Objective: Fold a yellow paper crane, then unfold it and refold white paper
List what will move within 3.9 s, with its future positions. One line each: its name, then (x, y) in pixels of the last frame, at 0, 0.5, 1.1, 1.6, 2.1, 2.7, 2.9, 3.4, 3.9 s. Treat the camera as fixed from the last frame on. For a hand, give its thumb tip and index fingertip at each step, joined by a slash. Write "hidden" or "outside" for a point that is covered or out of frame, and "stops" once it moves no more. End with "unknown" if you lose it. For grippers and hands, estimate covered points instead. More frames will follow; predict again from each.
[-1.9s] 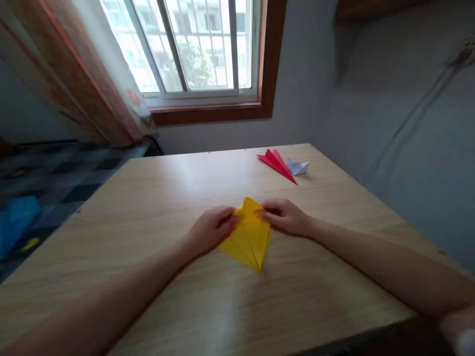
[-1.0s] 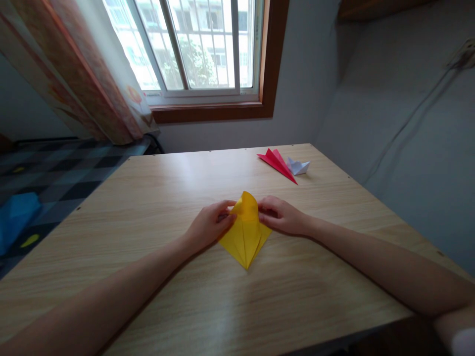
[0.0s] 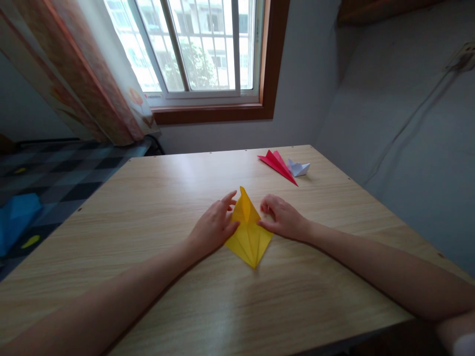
yellow origami paper: (249, 230) (248, 232) (249, 232) (250, 234) (252, 243) (253, 244) (253, 244) (254, 248) (254, 250)
left hand: (233, 221)/(236, 194) (240, 223)/(238, 223) (241, 225)/(242, 214) (242, 226)/(245, 212) (247, 233)/(253, 221) (246, 233)/(252, 220) (246, 233)/(252, 218) (246, 234)/(251, 220) (246, 239)/(250, 220)
right hand: (261, 220)/(263, 214) (260, 221)/(257, 220) (260, 221)/(253, 223) (259, 223)/(253, 224) (258, 220)/(250, 215) (256, 217)/(251, 202) (256, 218)/(252, 200) (257, 219)/(251, 208) (256, 221)/(250, 211)

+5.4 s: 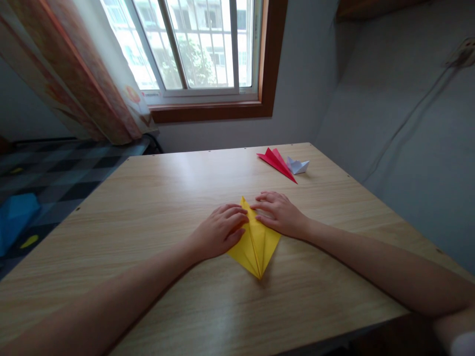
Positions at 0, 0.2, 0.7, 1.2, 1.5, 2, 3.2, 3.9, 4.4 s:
yellow origami paper: (255, 240) (255, 240) (249, 225) (249, 225) (248, 218) (248, 217) (248, 205) stops
left hand: (244, 229)/(250, 226) (246, 234)/(250, 225) (246, 230)/(248, 212) (243, 235)/(248, 213) (242, 229)/(245, 211) (249, 238)/(247, 212) (244, 229)/(247, 217) (245, 227)/(246, 218) (244, 225)/(247, 219)
right hand: (257, 216)/(251, 210) (257, 217)/(252, 211) (256, 221)/(250, 215) (255, 229)/(251, 212) (257, 225)/(256, 224) (256, 235)/(254, 222) (256, 228)/(249, 218) (256, 223)/(251, 219) (257, 217)/(253, 214)

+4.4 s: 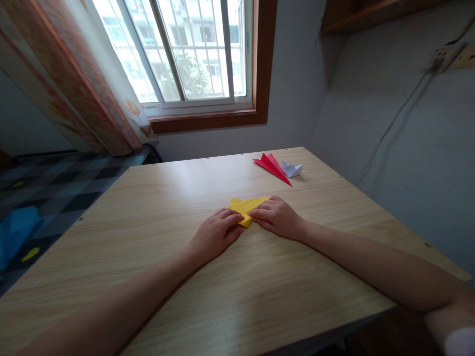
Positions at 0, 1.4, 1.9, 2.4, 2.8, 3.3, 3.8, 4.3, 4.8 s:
left hand: (242, 228)/(245, 222) (226, 206)/(223, 190) (230, 221)/(243, 220) (241, 232)/(243, 219) (244, 237)/(245, 219) (246, 241)/(247, 219) stops
right hand: (254, 220)/(250, 218) (258, 219)/(248, 218) (261, 217)/(250, 218) (265, 214)/(255, 215) (262, 214)/(254, 215) (262, 214)/(256, 214) (258, 214)/(256, 209) (258, 215)/(254, 215) (258, 217)/(252, 218)

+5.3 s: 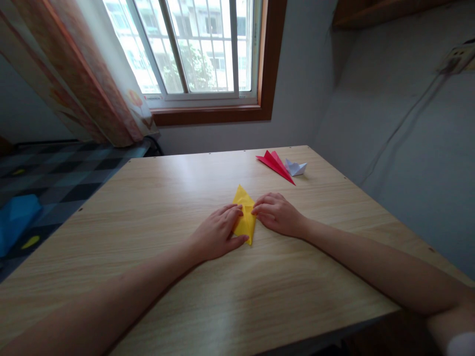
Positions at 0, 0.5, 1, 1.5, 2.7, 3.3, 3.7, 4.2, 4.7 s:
right hand: (259, 214)/(253, 216) (258, 215)/(253, 217) (258, 216)/(253, 218) (258, 215)/(253, 218) (260, 233)/(254, 237) (259, 244)/(255, 247) (260, 253)/(256, 253) (259, 221)/(255, 224) (259, 212)/(256, 215)

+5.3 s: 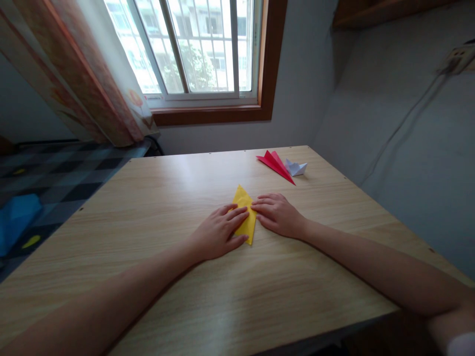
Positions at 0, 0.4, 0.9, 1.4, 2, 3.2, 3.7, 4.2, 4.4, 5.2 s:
left hand: (247, 238)/(250, 215) (248, 238)/(251, 215) (247, 238)/(251, 217) (247, 238)/(250, 217) (247, 237)/(250, 217) (236, 223)/(242, 212) (241, 221)/(240, 222) (236, 217)/(241, 207) (231, 215)/(239, 200) (243, 224)/(247, 223)
right hand: (258, 216)/(250, 211) (259, 218)/(252, 216) (260, 227)/(254, 230) (259, 240)/(254, 243) (257, 237)/(252, 238) (255, 216)/(256, 209) (254, 226)/(252, 208) (257, 216)/(251, 213) stops

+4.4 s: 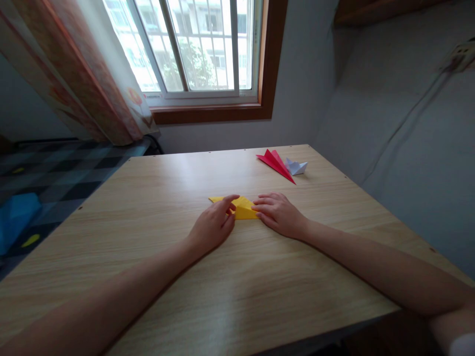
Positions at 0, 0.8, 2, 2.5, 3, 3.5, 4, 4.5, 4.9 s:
left hand: (231, 215)/(239, 199) (242, 223)/(247, 222) (241, 224)/(246, 217) (242, 224)/(246, 223) (239, 223)/(245, 215) (239, 222)/(242, 219) (241, 224)/(242, 219) (244, 231)/(241, 219) (242, 227)/(241, 219)
right hand: (258, 214)/(251, 212) (259, 214)/(251, 212) (260, 216)/(253, 216) (260, 217)/(252, 216) (259, 219)/(252, 219) (258, 222)/(250, 223) stops

